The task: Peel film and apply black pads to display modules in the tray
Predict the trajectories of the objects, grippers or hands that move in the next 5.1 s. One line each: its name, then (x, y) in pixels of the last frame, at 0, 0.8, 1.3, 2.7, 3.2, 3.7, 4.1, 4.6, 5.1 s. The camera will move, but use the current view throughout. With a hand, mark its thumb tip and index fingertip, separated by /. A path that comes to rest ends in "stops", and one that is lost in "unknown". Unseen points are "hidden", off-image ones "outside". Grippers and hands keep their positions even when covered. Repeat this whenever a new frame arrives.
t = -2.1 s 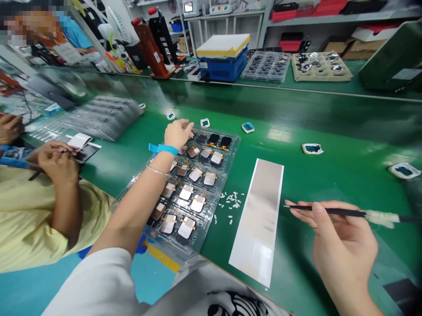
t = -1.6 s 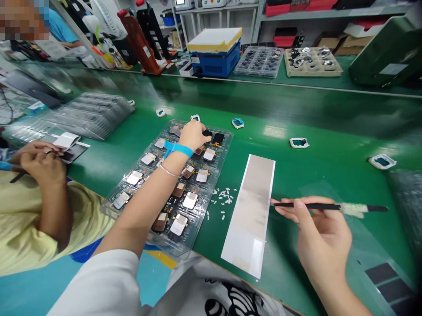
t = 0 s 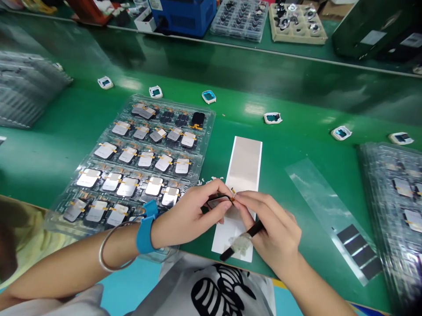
black tweezers with taped grip: (245, 237) (237, 180) (257, 179) (257, 209) (317, 212) (298, 274) (301, 273) (306, 240) (299, 237)
small display module with orange flex cable: (219, 199) (225, 231) (216, 201) (221, 196) (229, 210) (233, 245) (233, 245) (235, 211) (234, 213)
left hand: (230, 204)/(233, 205) (230, 234)/(236, 238) (228, 203)/(223, 207) (228, 195)/(227, 198) (233, 215)/(231, 215) (235, 249)/(231, 249) (235, 248)/(231, 250) (235, 198)/(236, 204) (235, 202)/(235, 211)
right hand: (241, 208)/(234, 200) (228, 181)/(221, 185) (227, 182)/(233, 187) (229, 199)/(231, 207) (290, 211)/(267, 216) (263, 261)/(267, 261) (273, 262)/(277, 265) (283, 222)/(293, 229) (276, 221)/(285, 227)

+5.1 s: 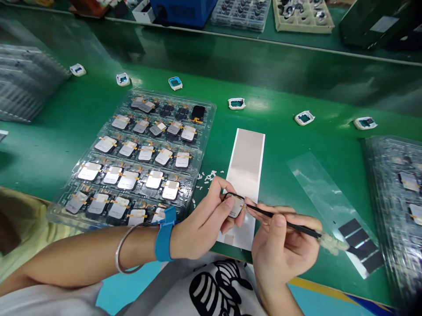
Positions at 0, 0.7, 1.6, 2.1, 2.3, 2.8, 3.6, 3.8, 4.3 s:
black tweezers with taped grip: (300, 228) (299, 230) (349, 213) (332, 187) (337, 191) (332, 187) (270, 224) (259, 224) (245, 223)
small display module with orange flex cable: (234, 205) (235, 205) (225, 194) (164, 107) stops
small display module with orange flex cable: (198, 112) (198, 112) (198, 112) (198, 112) (198, 112) (192, 102) (221, 195) (223, 189) (217, 189)
left hand: (235, 195)/(235, 203) (236, 195)/(234, 203) (228, 191)/(222, 194) (164, 98)/(162, 100) (184, 101)/(180, 103) (193, 110)/(194, 109) (233, 199)/(227, 196) (230, 194)/(230, 197) (229, 192)/(231, 194)
right hand: (277, 213)/(286, 219) (276, 215)/(286, 221) (321, 197)/(340, 200) (289, 179)/(295, 180) (289, 181)/(294, 183) (292, 180)/(294, 180) (238, 196)/(243, 187) (238, 198)/(234, 193) (239, 198)/(229, 186)

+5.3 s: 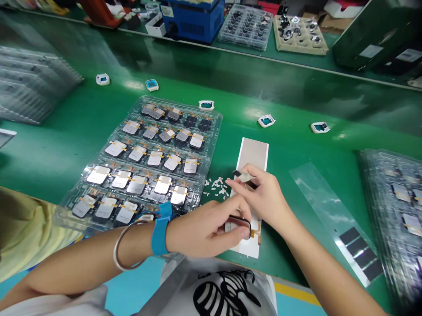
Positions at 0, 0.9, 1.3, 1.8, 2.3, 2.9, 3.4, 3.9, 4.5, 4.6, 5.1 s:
black tweezers with taped grip: (247, 180) (278, 206) (277, 207) (314, 246) (292, 267) (317, 240) (325, 237) (324, 235) (314, 230) (314, 233) (309, 236)
small display module with orange flex cable: (239, 223) (234, 198) (234, 197) (241, 216) (239, 217) (240, 208) (241, 209) (238, 208) stops
small gray adhesive patch: (238, 246) (238, 246) (238, 246) (238, 246) (244, 249) (262, 221) (262, 198) (261, 199) (255, 204) (254, 205) (247, 206)
left hand: (246, 230)/(246, 228) (240, 199)/(238, 199) (244, 201)/(238, 200) (245, 220)/(241, 220) (245, 224)/(241, 225) (247, 207)/(243, 215) (246, 202)/(242, 215) (243, 198)/(236, 212) (244, 208)/(244, 201) (245, 207)/(244, 203) (239, 196)/(241, 198)
right hand: (229, 182)/(236, 185) (243, 200)/(243, 205) (243, 199)/(245, 208) (285, 237)/(271, 242) (263, 258)/(265, 257) (292, 230)/(304, 234) (290, 214)/(298, 217) (287, 214)/(295, 214) (284, 216)/(294, 216) (284, 217)/(294, 218) (274, 220)/(286, 221)

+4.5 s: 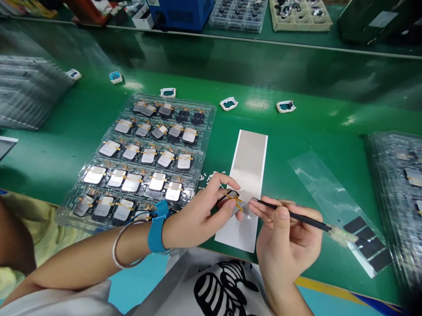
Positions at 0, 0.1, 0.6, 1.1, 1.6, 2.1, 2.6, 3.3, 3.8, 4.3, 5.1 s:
black tweezers with taped grip: (310, 221) (310, 224) (304, 227) (314, 227) (275, 234) (273, 236) (275, 234) (274, 233) (323, 229) (307, 213) (297, 215)
small display module with orange flex cable: (229, 200) (229, 200) (230, 198) (236, 204) (238, 203) (240, 203) (237, 208) (240, 213) (233, 197) stops
small gray adhesive patch: (245, 197) (245, 197) (237, 199) (250, 182) (250, 176) (260, 176) (245, 179) (243, 182) (258, 185) (238, 196) (234, 193)
left hand: (236, 201)/(237, 193) (237, 200)/(236, 196) (230, 189)/(233, 191) (238, 202)/(241, 199) (238, 206)/(243, 202) (237, 203)/(239, 206) (242, 207)/(235, 204) (243, 215)/(242, 212) (239, 194)/(234, 196) (228, 186)/(233, 189) (230, 186)/(233, 191)
right hand: (279, 207)/(289, 208) (279, 209)/(289, 209) (268, 212)/(279, 212) (277, 203)/(273, 198) (246, 208)/(250, 215) (245, 208)/(249, 211) (242, 212)/(246, 219) (241, 210)/(245, 217) (284, 206)/(295, 201) (273, 204)/(283, 204) (266, 204)/(275, 204)

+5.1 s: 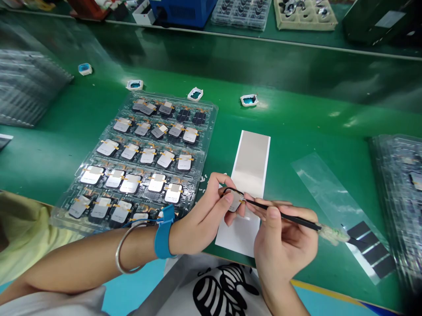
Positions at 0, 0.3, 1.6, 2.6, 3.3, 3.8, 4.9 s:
black tweezers with taped grip: (303, 222) (303, 222) (307, 230) (358, 218) (340, 239) (300, 234) (332, 212)
small display module with orange flex cable: (234, 200) (234, 200) (230, 198) (180, 114) (206, 138) (237, 221) (278, 242)
clear film strip with black pads: (342, 213) (342, 213) (342, 213) (342, 213) (364, 227) (293, 203) (282, 204)
long white sticker backing sheet: (246, 190) (246, 190) (246, 190) (246, 190) (246, 190) (233, 180) (236, 176)
left hand: (233, 190)/(236, 195) (233, 190)/(236, 195) (242, 196)/(232, 193) (183, 106)/(181, 108) (225, 143)/(217, 139) (231, 221)/(242, 220) (272, 237)/(270, 237)
right hand: (270, 209)/(280, 210) (270, 207)/(280, 209) (273, 215)/(284, 218) (305, 206)/(314, 205) (329, 212)/(324, 195) (293, 224)/(294, 202) (296, 208)/(293, 207)

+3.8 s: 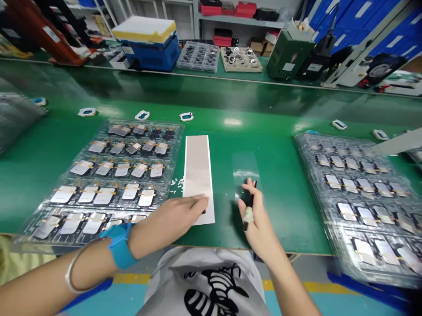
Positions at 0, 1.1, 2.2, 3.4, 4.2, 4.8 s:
black tweezers with taped grip: (249, 209) (267, 187) (276, 196) (267, 202) (266, 199) (264, 203)
small display module with orange flex cable: (202, 210) (236, 220) (224, 194) (221, 191) stops
left hand: (197, 210)/(207, 209) (231, 217)/(231, 219) (228, 196)/(236, 190) (222, 194)/(229, 175) stops
right hand: (243, 202)/(245, 187) (245, 191)/(245, 191) (252, 193)/(263, 190) (239, 201)/(252, 193) (239, 198)/(251, 191) (237, 202)/(249, 193)

